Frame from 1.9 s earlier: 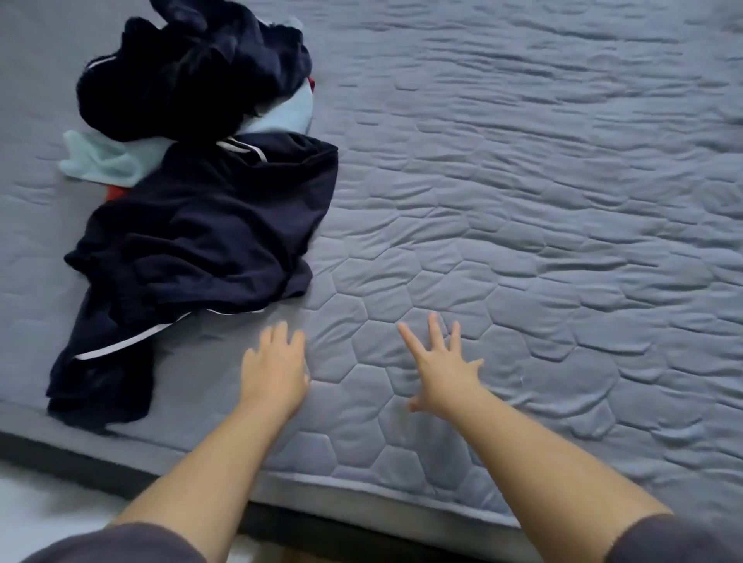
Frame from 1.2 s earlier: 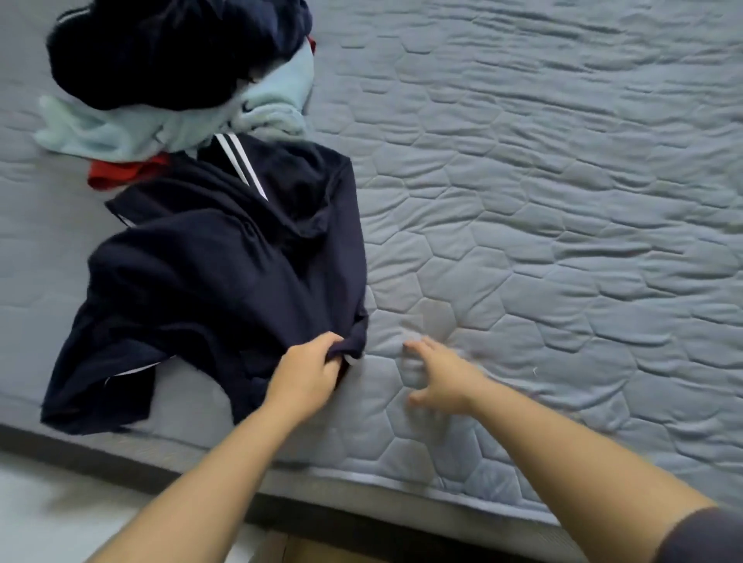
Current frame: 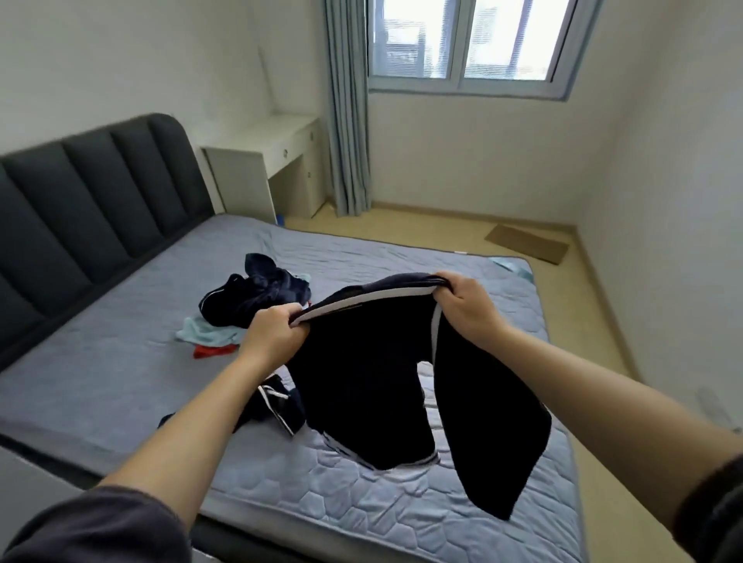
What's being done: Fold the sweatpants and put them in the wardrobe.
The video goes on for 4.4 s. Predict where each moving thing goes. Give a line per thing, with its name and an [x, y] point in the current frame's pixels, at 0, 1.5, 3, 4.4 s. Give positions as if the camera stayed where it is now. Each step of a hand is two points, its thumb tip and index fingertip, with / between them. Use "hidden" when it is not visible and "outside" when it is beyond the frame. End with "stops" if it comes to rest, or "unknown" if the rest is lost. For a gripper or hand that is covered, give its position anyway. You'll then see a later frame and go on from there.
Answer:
navy sweatpants with white side stripes: [401, 360] [400, 420] [435, 312] [450, 200]
left hand: [304, 324]/[305, 334] [426, 355]/[419, 332] [367, 255]/[374, 247] [352, 32]/[321, 32]
right hand: [436, 288]/[426, 293] [439, 330]/[430, 332] [626, 170]/[597, 186] [656, 52]/[693, 29]

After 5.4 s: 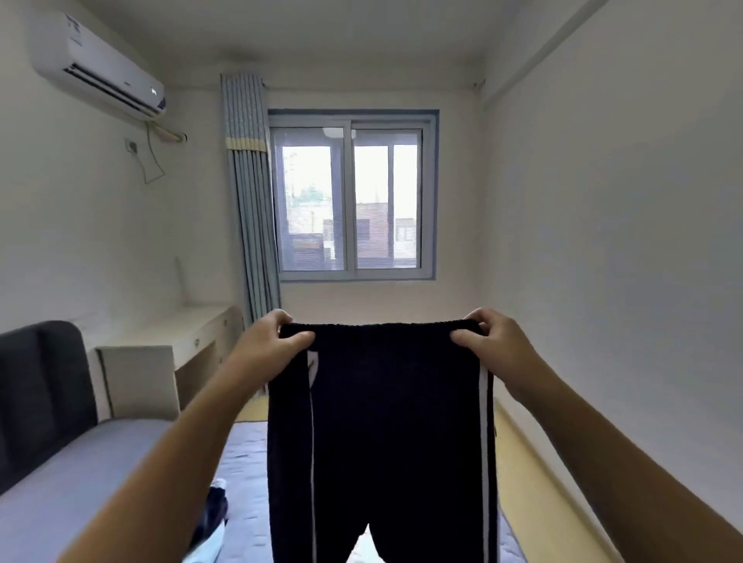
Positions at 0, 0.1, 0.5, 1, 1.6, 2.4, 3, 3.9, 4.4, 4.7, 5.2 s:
navy sweatpants with white side stripes: [385, 453] [389, 480] outside outside outside [436, 521] [397, 437] [418, 388] [383, 363] [375, 356] [388, 347]
left hand: [315, 334]/[301, 332] [324, 360]/[309, 358] [390, 488]/[377, 492] [384, 524]/[397, 538] [341, 525]/[350, 515] [396, 424]/[398, 414] [387, 307]/[394, 303] [361, 293]/[346, 297] [341, 258]/[349, 231] [362, 241]/[368, 219] [368, 243]/[363, 239]
right hand: [449, 335]/[452, 332] [446, 359]/[451, 358] [403, 485]/[411, 478] [399, 546]/[388, 520] [419, 540]/[409, 510] [466, 426]/[456, 396] [454, 372]/[450, 372] [449, 276]/[456, 280] [428, 247]/[420, 256] [412, 243]/[416, 238] [422, 244]/[415, 209]

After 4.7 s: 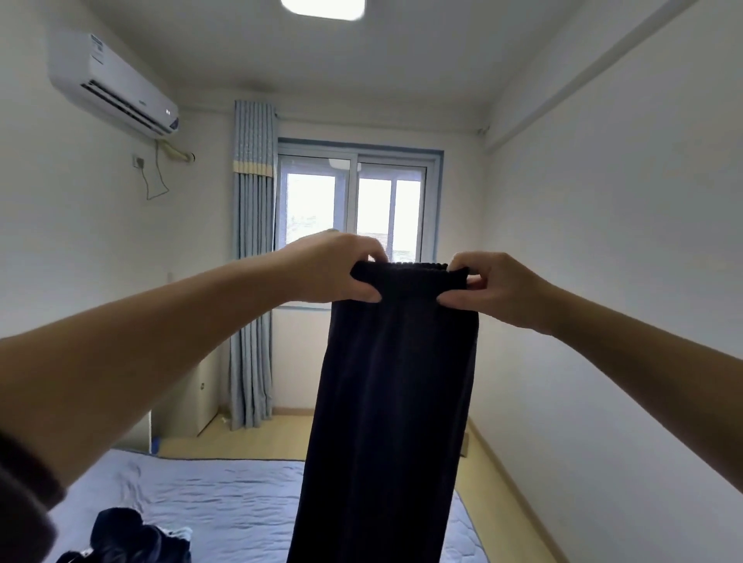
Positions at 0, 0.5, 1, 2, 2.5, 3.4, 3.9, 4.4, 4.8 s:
navy sweatpants with white side stripes: [389, 424] [407, 417] [439, 401] [410, 473] [429, 414] [412, 404] [411, 555] outside outside
left hand: [382, 289]/[388, 264] [390, 292]/[384, 288] [413, 282]/[431, 259] [370, 391]/[384, 371] [388, 289]/[385, 291] [387, 291]/[383, 288] [376, 446]/[379, 430] [387, 501]/[387, 485] [388, 453]/[389, 440]
right hand: [437, 295]/[443, 291] [451, 300]/[444, 259] [490, 287]/[465, 280] [440, 360]/[414, 333] [474, 286]/[457, 288] [441, 297]/[438, 292] [435, 450]/[433, 434] [441, 416]/[441, 417] [451, 403]/[447, 399]

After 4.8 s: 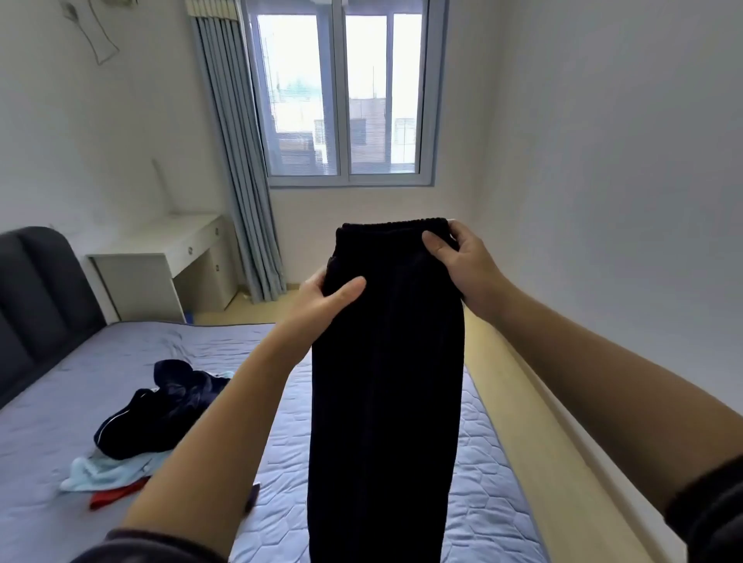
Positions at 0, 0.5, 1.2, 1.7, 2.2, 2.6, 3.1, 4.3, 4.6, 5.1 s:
navy sweatpants with white side stripes: [385, 400] [396, 342] [392, 311] [379, 311] [383, 273] [391, 366] [396, 527] [389, 539] [389, 542] outside
left hand: [362, 275]/[363, 265] [367, 209]/[372, 202] [359, 197]/[367, 201] [358, 206]/[360, 202] [364, 202]/[367, 190] [357, 336]/[363, 323] [367, 544]/[374, 523] outside outside outside
right hand: [422, 232]/[419, 230] [414, 199]/[420, 195] [402, 183]/[408, 181] [406, 213]/[408, 202] [412, 209]/[417, 197] [412, 346]/[417, 333] outside/[435, 546] outside outside outside

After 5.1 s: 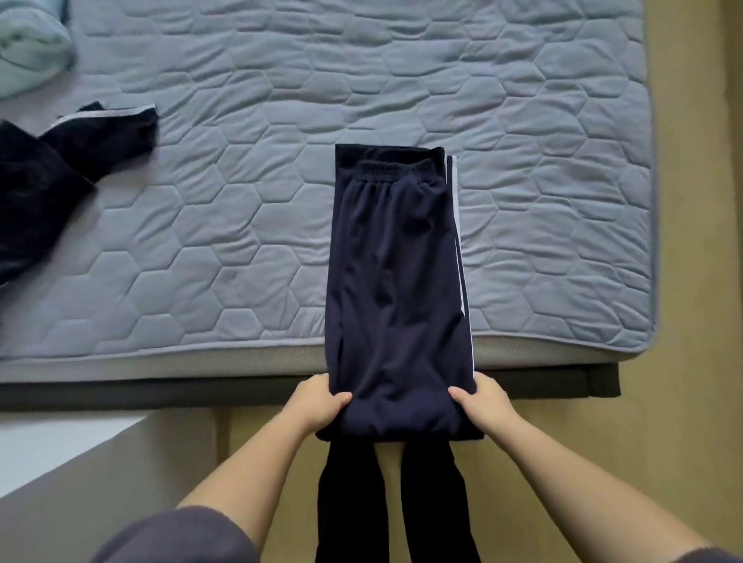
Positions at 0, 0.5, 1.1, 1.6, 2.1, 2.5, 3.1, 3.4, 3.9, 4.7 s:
navy sweatpants with white side stripes: [398, 296] [397, 288] [397, 271] [396, 272] [395, 284] [394, 288] [395, 288] [397, 274] [396, 277] [397, 285]
left hand: [347, 393]/[341, 386] [367, 201]/[341, 187] [365, 158]/[356, 156] [378, 215]/[377, 223] [369, 379]/[368, 389] [356, 391]/[352, 393] [369, 197]/[367, 197] [364, 197]/[362, 181] [355, 216]/[346, 225] [339, 395]/[345, 392]
right hand: [450, 390]/[454, 385] [430, 202]/[448, 192] [432, 175]/[436, 163] [423, 196]/[423, 197] [427, 382]/[423, 390] [433, 400]/[434, 398] [428, 194]/[437, 193] [432, 188]/[430, 181] [432, 200]/[429, 215] [456, 383]/[449, 383]

